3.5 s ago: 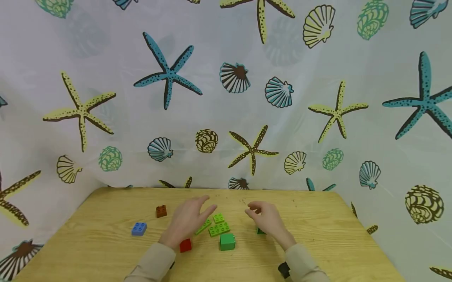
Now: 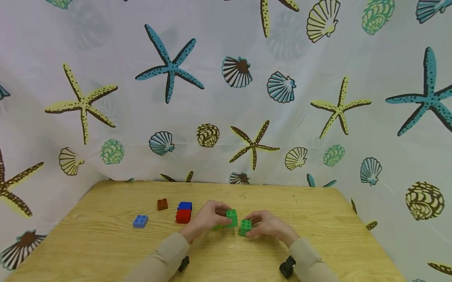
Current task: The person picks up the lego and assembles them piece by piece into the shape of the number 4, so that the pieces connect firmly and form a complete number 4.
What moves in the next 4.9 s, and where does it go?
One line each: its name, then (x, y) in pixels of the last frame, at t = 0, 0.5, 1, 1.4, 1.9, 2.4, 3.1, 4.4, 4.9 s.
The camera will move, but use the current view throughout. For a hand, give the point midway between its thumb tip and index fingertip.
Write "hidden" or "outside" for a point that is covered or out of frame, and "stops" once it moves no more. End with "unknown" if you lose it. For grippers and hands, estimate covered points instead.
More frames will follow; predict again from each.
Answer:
green lego brick: (232, 218) (237, 216) (241, 219) stops
left hand: (221, 207) (226, 207) (230, 209) (230, 212) (230, 211) (231, 213) (230, 214) (212, 212) (211, 215)
right hand: (231, 218) (230, 217) (228, 219) (228, 219) (229, 219) (229, 220) (227, 210) stops

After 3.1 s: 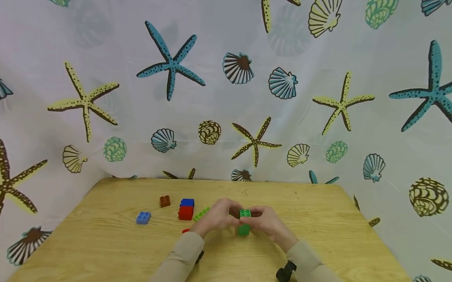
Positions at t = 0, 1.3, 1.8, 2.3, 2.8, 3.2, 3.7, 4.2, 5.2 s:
long lime green lego plate: hidden (222, 220) (223, 219) (221, 215) (223, 211) (226, 209) (231, 208) (234, 211) (236, 211)
left hand: (232, 211) (214, 209) (213, 212) (211, 208) (215, 205) (219, 203) (225, 201) (226, 204) (231, 204)

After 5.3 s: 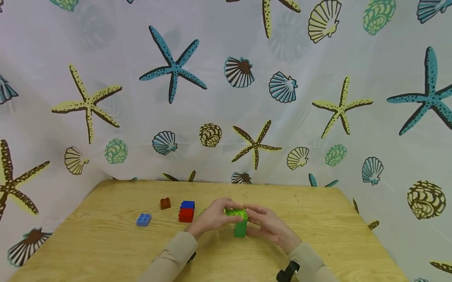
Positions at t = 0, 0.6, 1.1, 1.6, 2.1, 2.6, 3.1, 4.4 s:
long lime green lego plate: hidden hidden (202, 220) (202, 220) (208, 217) (216, 208) (225, 205) (226, 209)
left hand: (231, 206) (227, 205) (217, 204) (203, 204) (204, 208) (210, 201) (221, 199) (225, 202)

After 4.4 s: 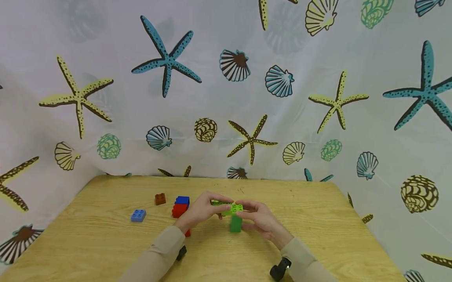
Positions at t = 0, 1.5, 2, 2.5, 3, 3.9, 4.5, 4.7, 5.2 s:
small red lego brick: (187, 233) (187, 233) (187, 233) (186, 230) (192, 219) (210, 214) (215, 213) stops
left hand: (220, 198) (196, 205) (185, 218) (182, 224) (190, 211) (206, 202) (209, 200) stops

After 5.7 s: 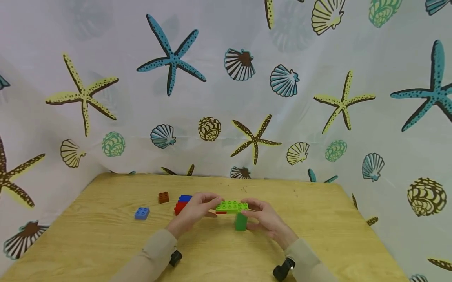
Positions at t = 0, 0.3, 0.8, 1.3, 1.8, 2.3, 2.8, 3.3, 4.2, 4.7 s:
small lime green lego plate: hidden hidden hidden (211, 207) (209, 208) (210, 201) (211, 195) (212, 194) (227, 193) (238, 201)
left hand: (212, 193) (208, 190) (208, 198) (201, 203) (200, 203) (202, 195) (205, 189) (206, 187) (218, 187) (227, 195)

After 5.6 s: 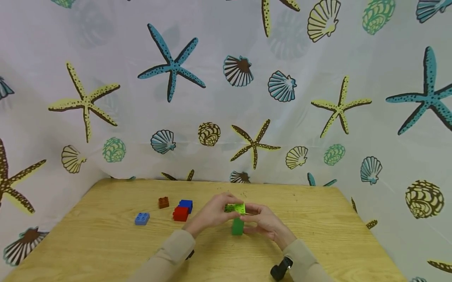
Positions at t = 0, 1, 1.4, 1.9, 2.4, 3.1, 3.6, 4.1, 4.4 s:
dark blue lego brick: (186, 205) (186, 205) (186, 205) (186, 205) (187, 204) (191, 205) (196, 193) (200, 191) (201, 191)
left hand: (229, 202) (229, 203) (225, 200) (193, 183) (183, 196) (185, 200) (191, 186) (194, 185) (195, 185)

